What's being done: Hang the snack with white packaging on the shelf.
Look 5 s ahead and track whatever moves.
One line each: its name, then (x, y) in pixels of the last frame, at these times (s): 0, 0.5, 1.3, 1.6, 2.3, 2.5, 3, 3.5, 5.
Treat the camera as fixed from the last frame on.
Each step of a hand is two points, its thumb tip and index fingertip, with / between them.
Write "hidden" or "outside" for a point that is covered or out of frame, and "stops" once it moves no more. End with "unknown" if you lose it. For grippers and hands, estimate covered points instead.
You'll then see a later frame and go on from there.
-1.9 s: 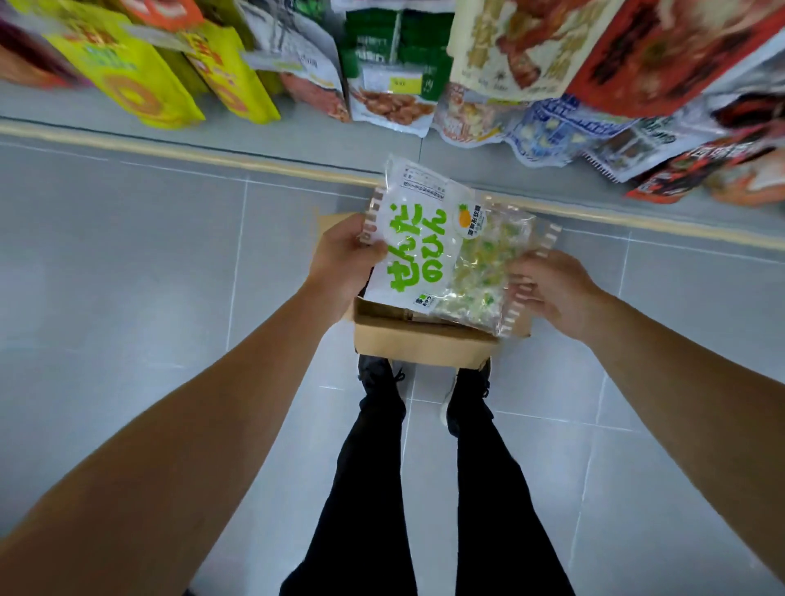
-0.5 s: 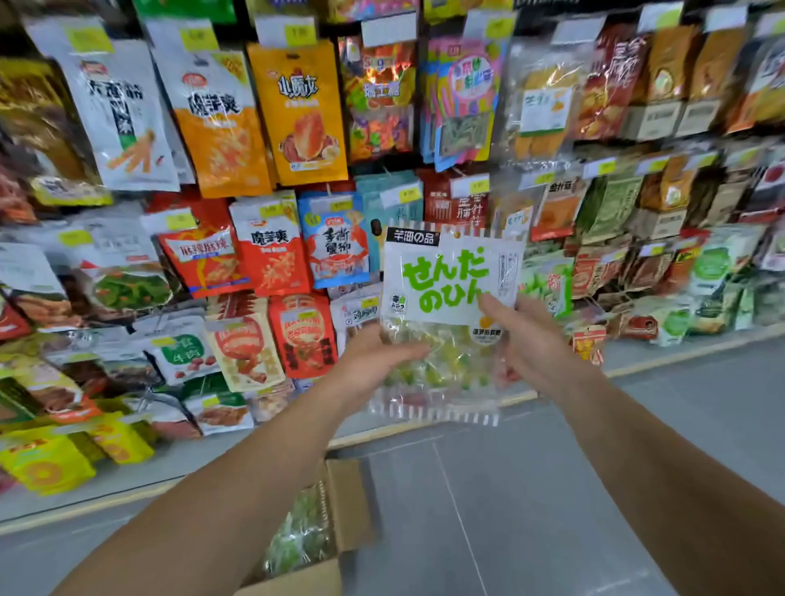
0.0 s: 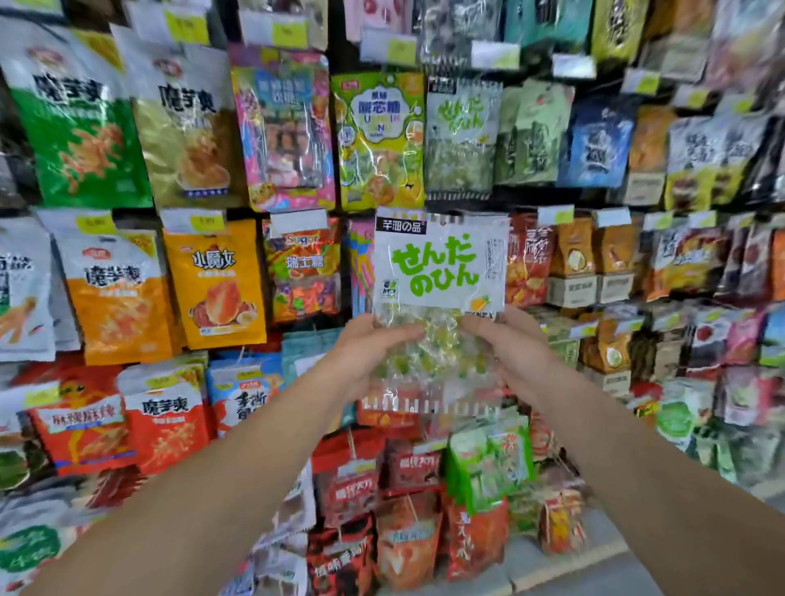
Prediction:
white candy bag with green lettering: (438, 310) (472, 200) (473, 166) (480, 147) (486, 145) (481, 143) (476, 143) (473, 142) hidden
price tag holder with yellow label: (495, 55) (495, 55) (495, 55) (488, 57) (496, 38) (496, 37) (495, 38) (499, 59) hidden
left hand: (429, 323)/(394, 327) (469, 189)/(453, 191) (470, 133)/(452, 125) (475, 114)/(463, 119) (479, 108)/(472, 109) (469, 109)/(468, 110) (467, 111)/(460, 114) (462, 120)/(436, 130) outside
right hand: (454, 314)/(461, 314) (484, 197)/(495, 202) (514, 96)/(515, 47) (509, 83)/(501, 41) (522, 28)/(509, 34) (520, 28)/(509, 42) (517, 30)/(507, 41) (500, 123)/(498, 90) outside

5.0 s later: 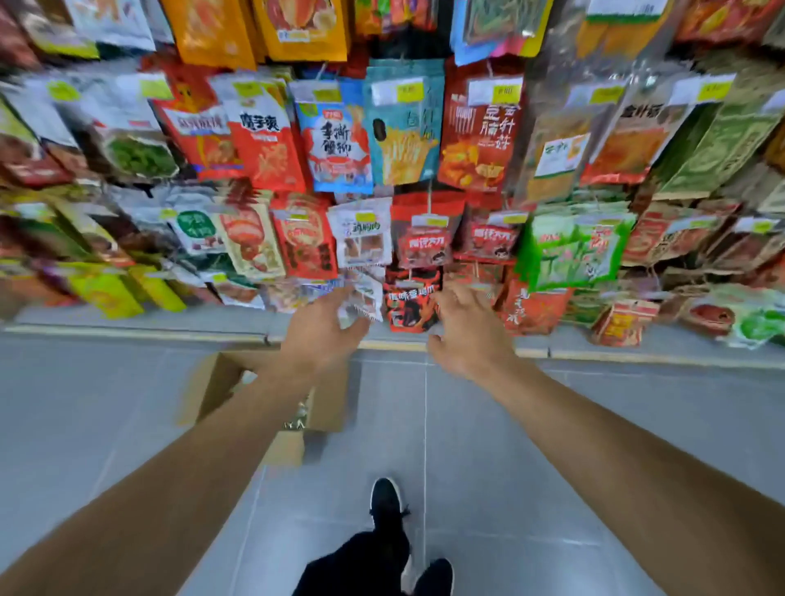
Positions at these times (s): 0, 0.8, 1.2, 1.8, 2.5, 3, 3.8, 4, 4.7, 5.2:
white candy bag with green lettering: hidden (251, 397) (251, 397) (251, 397) (250, 398) (242, 382) (137, 343) (92, 328) (139, 105) outside
left hand: (365, 319)/(354, 288) (91, 433)/(96, 403) (131, 385)/(130, 372) (212, 384)/(211, 386) (244, 409)/(242, 414) (230, 390)/(231, 395) (99, 351)/(119, 355) (48, 338)/(56, 337) (70, 133)/(89, 117) outside
right hand: (433, 339)/(436, 299) (168, 444)/(188, 412) (198, 396)/(216, 378) (242, 393)/(254, 384) (260, 393)/(270, 392) (254, 392)/(258, 393) (146, 347)/(154, 352) (99, 337)/(120, 341) (142, 129)/(224, 144) outside

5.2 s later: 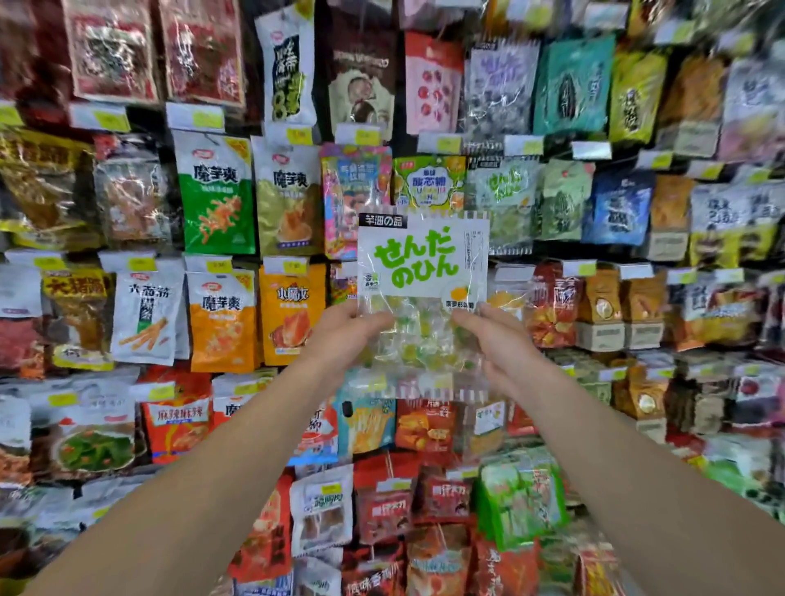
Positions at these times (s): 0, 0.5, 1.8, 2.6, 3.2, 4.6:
white candy bag with green lettering: (423, 304) (463, 253) (504, 215) (512, 207) (505, 208) hidden
left hand: (395, 311)/(381, 317) (443, 231)/(445, 226) (497, 185)/(487, 190) (502, 180)/(497, 183) (496, 194)/(481, 200) (416, 469)/(395, 440)
right hand: (450, 313)/(456, 319) (488, 252)/(491, 257) (539, 141)/(529, 133) (541, 136)/(532, 137) (517, 205)/(523, 176) (454, 480)/(455, 438)

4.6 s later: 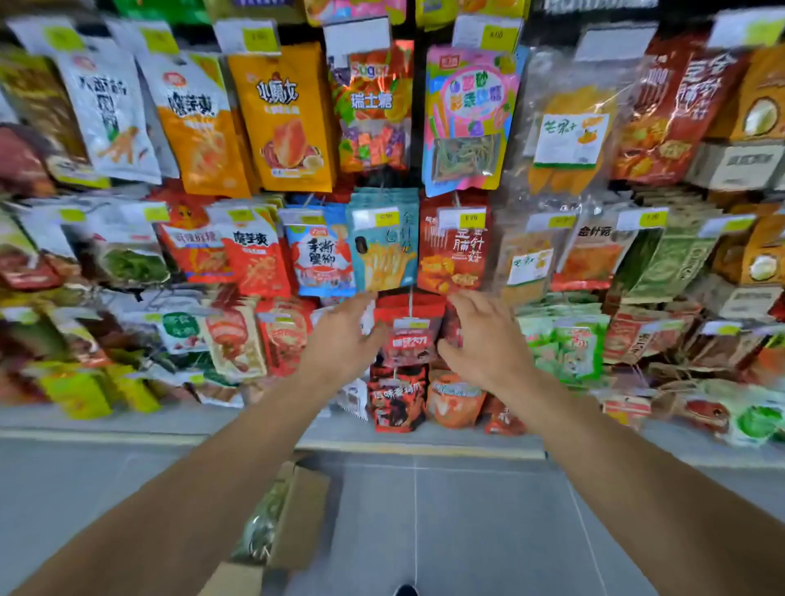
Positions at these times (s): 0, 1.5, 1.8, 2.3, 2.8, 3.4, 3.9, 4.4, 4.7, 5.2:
white candy bag with green lettering: (266, 514) (266, 514) (266, 514) (266, 514) (264, 516) (238, 528) (209, 508) (162, 484) (112, 478) (74, 435)
left hand: (388, 326)/(372, 291) (49, 534)/(58, 515) (119, 490)/(119, 489) (176, 491)/(178, 485) (213, 523)/(212, 517) (205, 520)/(204, 526) (179, 501)/(182, 494) (109, 471)/(108, 470) (24, 483)/(23, 477) outside
right hand: (438, 342)/(452, 296) (134, 545)/(162, 512) (177, 497)/(196, 478) (208, 508)/(222, 502) (256, 518)/(275, 515) (235, 527)/(237, 530) (214, 488)/(242, 479) (148, 460)/(155, 453) (72, 465)/(94, 457) outside/(17, 451)

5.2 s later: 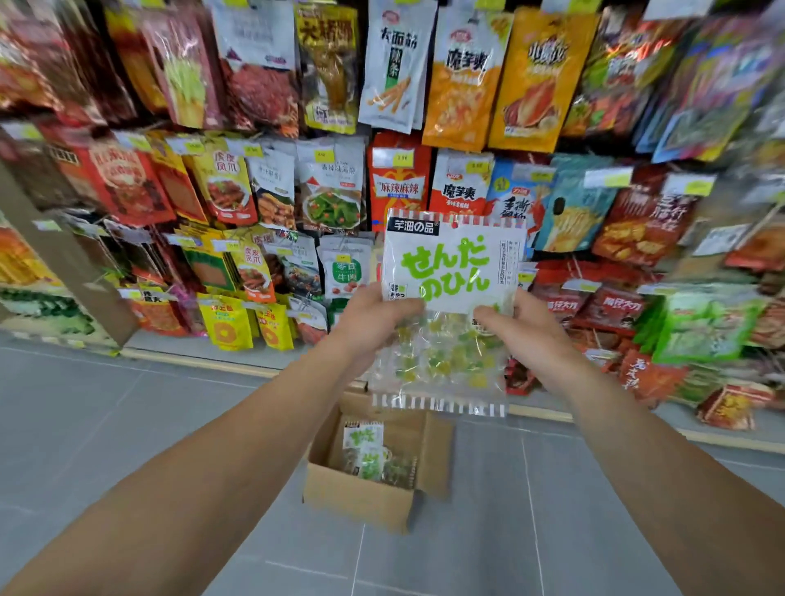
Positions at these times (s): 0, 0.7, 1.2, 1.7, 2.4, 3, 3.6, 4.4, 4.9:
white candy bag with green lettering: (446, 313) outside outside outside outside outside outside outside outside
left hand: (422, 305)/(423, 296) outside outside outside outside outside outside outside outside
right hand: (472, 305)/(483, 307) outside outside outside outside outside outside outside outside

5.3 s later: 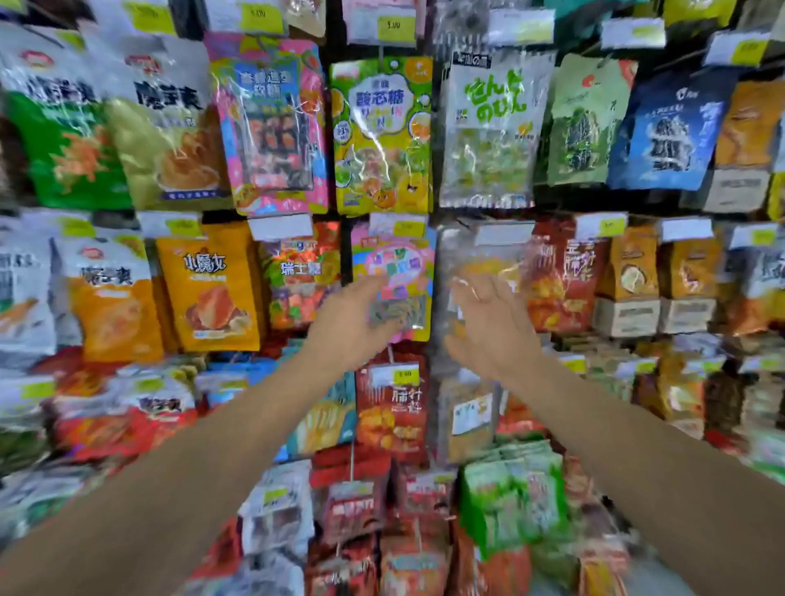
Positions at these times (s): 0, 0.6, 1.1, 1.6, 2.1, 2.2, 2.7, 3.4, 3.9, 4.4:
left hand: (399, 323)/(386, 282) outside outside outside outside outside outside outside outside outside
right hand: (445, 342)/(451, 289) outside outside outside outside outside outside outside outside outside

